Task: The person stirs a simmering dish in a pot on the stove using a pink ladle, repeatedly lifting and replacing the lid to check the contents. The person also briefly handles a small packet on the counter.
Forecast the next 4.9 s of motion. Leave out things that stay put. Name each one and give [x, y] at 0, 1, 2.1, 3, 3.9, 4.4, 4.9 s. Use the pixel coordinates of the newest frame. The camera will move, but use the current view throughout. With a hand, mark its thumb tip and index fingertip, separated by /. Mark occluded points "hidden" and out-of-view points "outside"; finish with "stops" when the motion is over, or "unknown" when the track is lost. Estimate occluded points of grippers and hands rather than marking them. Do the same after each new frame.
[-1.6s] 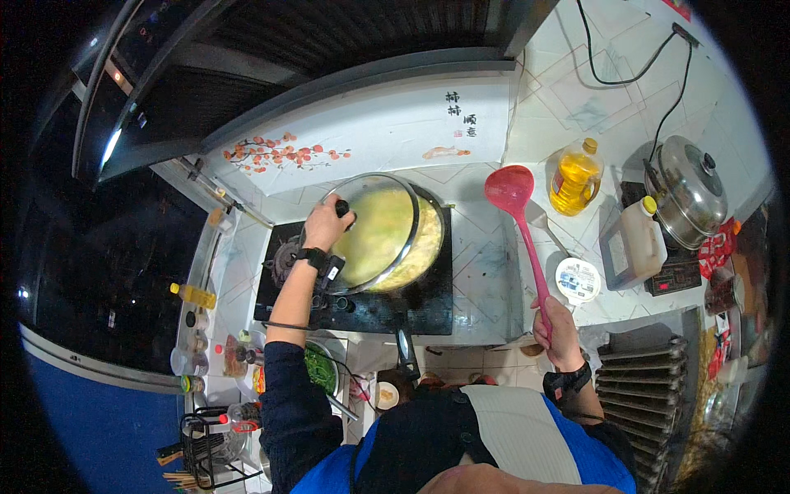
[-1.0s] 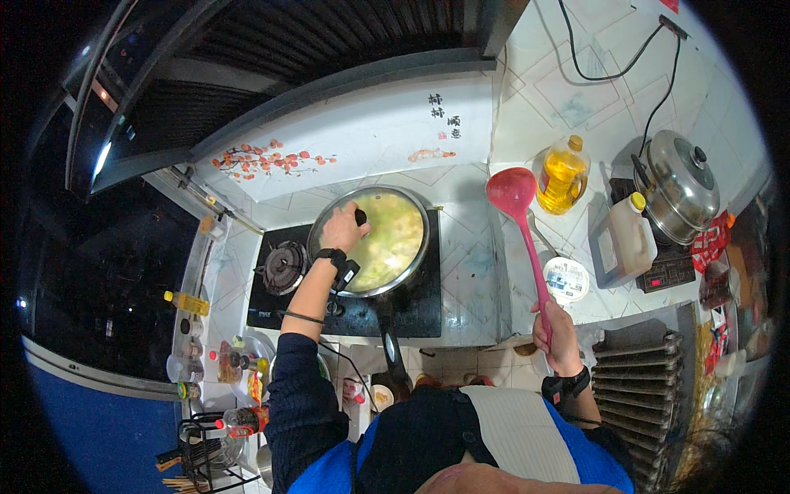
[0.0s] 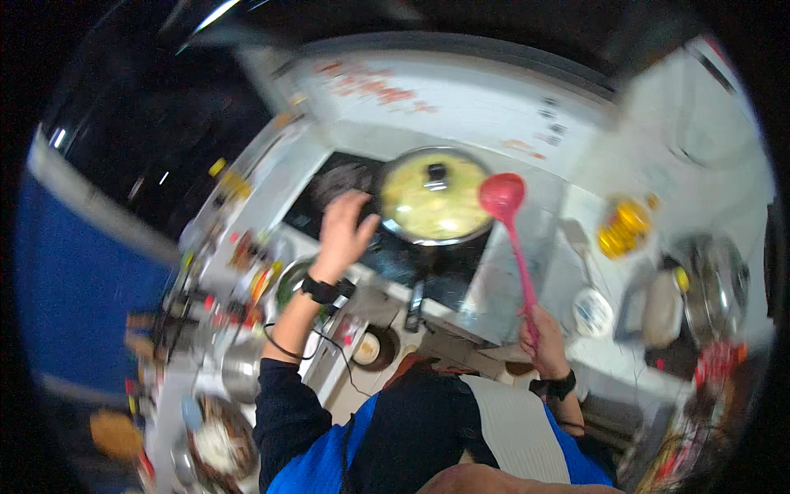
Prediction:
pink ladle: [516, 247] [256, 392] [255, 385] stops
left hand: [375, 222]/[367, 199] [286, 479]/[290, 478] [253, 422]/[255, 417] [225, 284]/[212, 277] [242, 269]/[234, 263] [243, 263]/[240, 260] [215, 251]/[212, 248]
right hand: [536, 304]/[519, 315] [283, 390]/[290, 401] [321, 361]/[324, 370] [381, 359]/[381, 362] [389, 378]/[392, 375] [386, 380]/[391, 377] [379, 376]/[381, 373]

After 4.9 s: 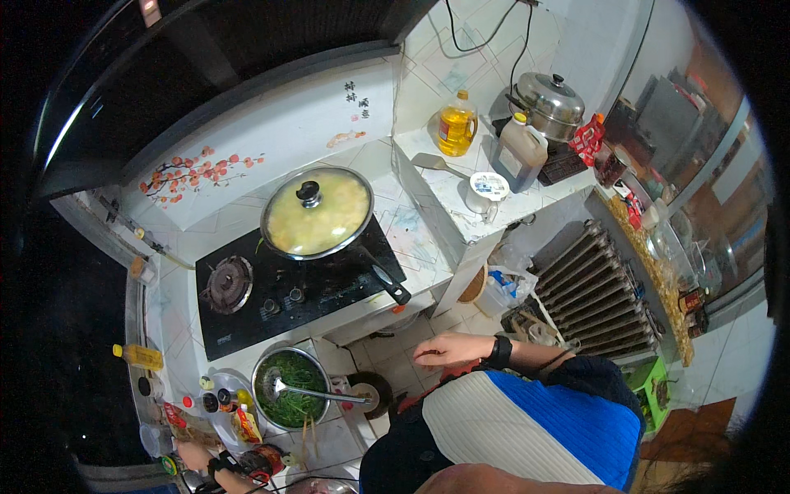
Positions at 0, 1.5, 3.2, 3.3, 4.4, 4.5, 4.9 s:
red seasoning packet: [188, 426] [419, 225] [434, 239] stops
left hand: [181, 440]/[176, 441] [432, 246]/[423, 248] [357, 300]/[375, 301] [358, 299]/[375, 302] [372, 314]/[376, 314] stops
right hand: [420, 362]/[417, 363] [520, 270]/[514, 276] [504, 256]/[498, 261] stops

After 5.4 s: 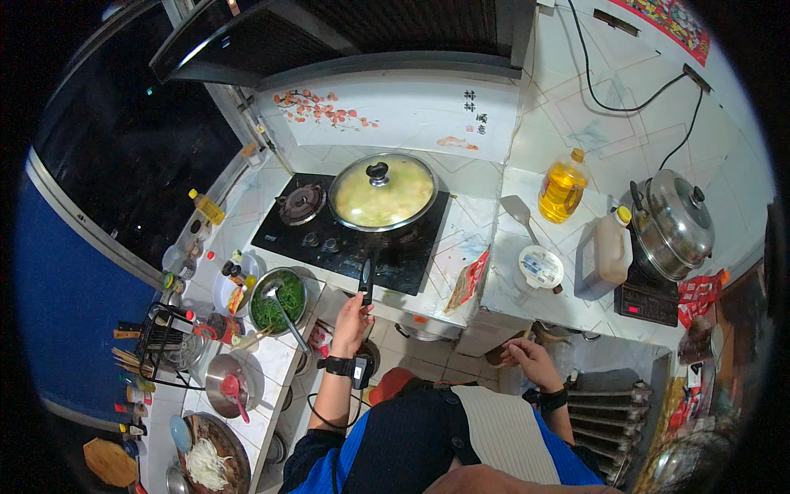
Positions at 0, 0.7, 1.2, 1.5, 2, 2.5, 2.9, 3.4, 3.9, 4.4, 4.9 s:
left hand: [357, 295]/[364, 298] [358, 296]/[363, 298] [344, 317]/[352, 316] [342, 324]/[351, 324] [342, 326]/[347, 331] [303, 331]/[316, 337] [255, 330]/[264, 333] [244, 325]/[251, 329] [244, 313]/[251, 317] [245, 306]/[252, 310] [237, 322]/[245, 324]
right hand: [512, 346]/[505, 347] [521, 346]/[513, 347] [503, 339]/[497, 341] [505, 339]/[499, 341] [500, 340]/[494, 342] [439, 326]/[437, 328] [382, 271]/[373, 277] [386, 271]/[384, 278] [400, 268]/[398, 284] [409, 175]/[419, 171] [422, 117]/[379, 124]

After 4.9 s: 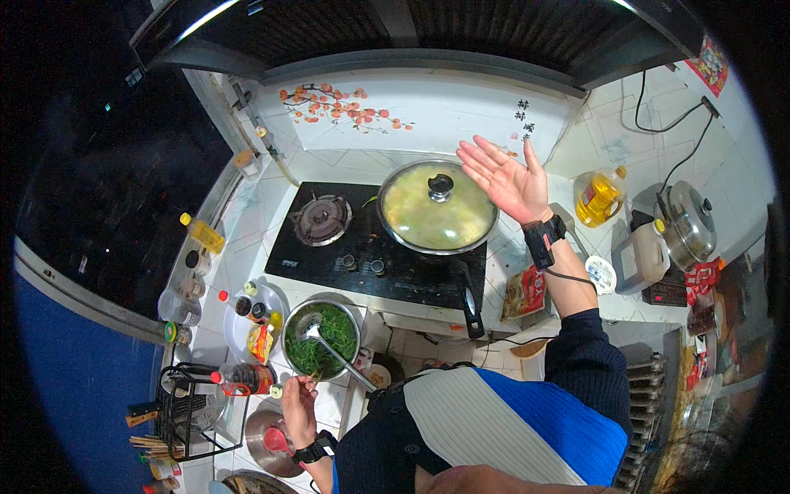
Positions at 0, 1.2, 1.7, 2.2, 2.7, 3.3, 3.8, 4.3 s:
glass pot lid with black knob: [438, 206] [432, 207] [434, 206] [435, 207] [436, 194] [428, 157] [402, 187] [320, 203]
left hand: [290, 379]/[301, 380] [287, 400]/[296, 399] [292, 404]/[302, 403] [294, 404]/[305, 403] [290, 401]/[301, 401] [292, 399]/[303, 399] [283, 428]/[291, 427] [294, 434]/[304, 432]
right hand: [527, 139]/[474, 138] [437, 199]/[441, 178] [438, 199]/[437, 173] [437, 195]/[443, 179] [439, 168]/[449, 163] [437, 127]/[444, 137] [398, 152]/[413, 146] [317, 179]/[327, 171]

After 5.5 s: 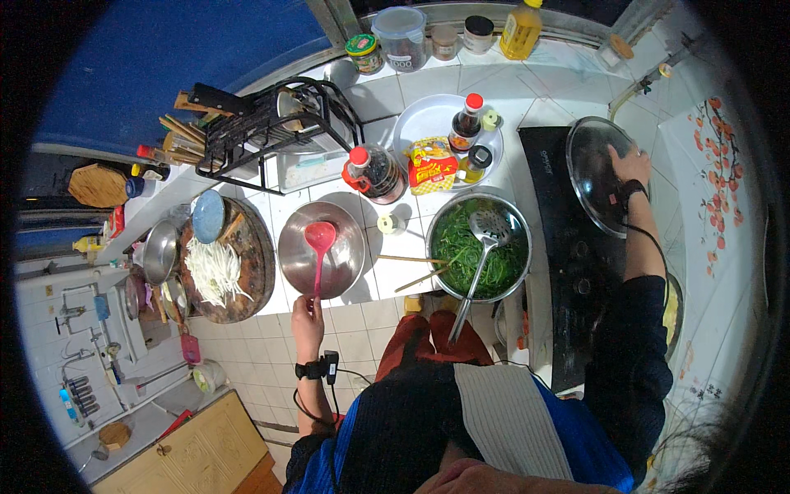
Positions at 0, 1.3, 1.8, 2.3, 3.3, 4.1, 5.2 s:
pink ladle: [318, 262] [661, 349] [671, 355] [659, 342] [653, 358] [666, 351] [678, 342]
black long-handled pan: [670, 315] [670, 315] [642, 333] [642, 330] [642, 332] [643, 333] hidden
left hand: [316, 298]/[311, 297] [501, 410]/[526, 386] [565, 385]/[556, 393] stops
right hand: [612, 148]/[635, 143] [582, 399]/[575, 378] [647, 381]/[661, 372] [644, 372]/[652, 357] [639, 392]/[649, 373] [652, 385]/[662, 369] [662, 377]/[673, 362]

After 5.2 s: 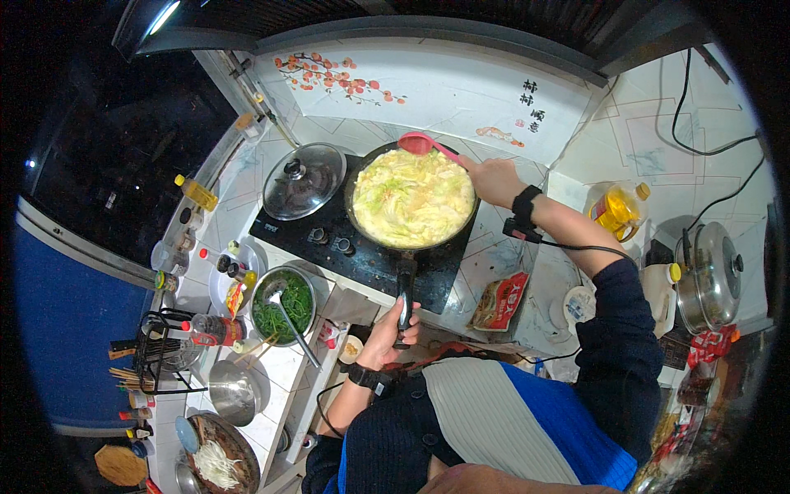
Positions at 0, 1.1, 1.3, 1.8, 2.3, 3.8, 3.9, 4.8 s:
pink ladle: [442, 151] [437, 198] [433, 210] [427, 147] [394, 192] [440, 164] [446, 159] [453, 213]
right hand: [474, 175]/[463, 159] [495, 222]/[465, 202] [474, 230]/[450, 212] [460, 173]/[445, 151] [444, 205]/[417, 193] [474, 195]/[466, 180] [477, 191]/[470, 176] [492, 229]/[475, 215]

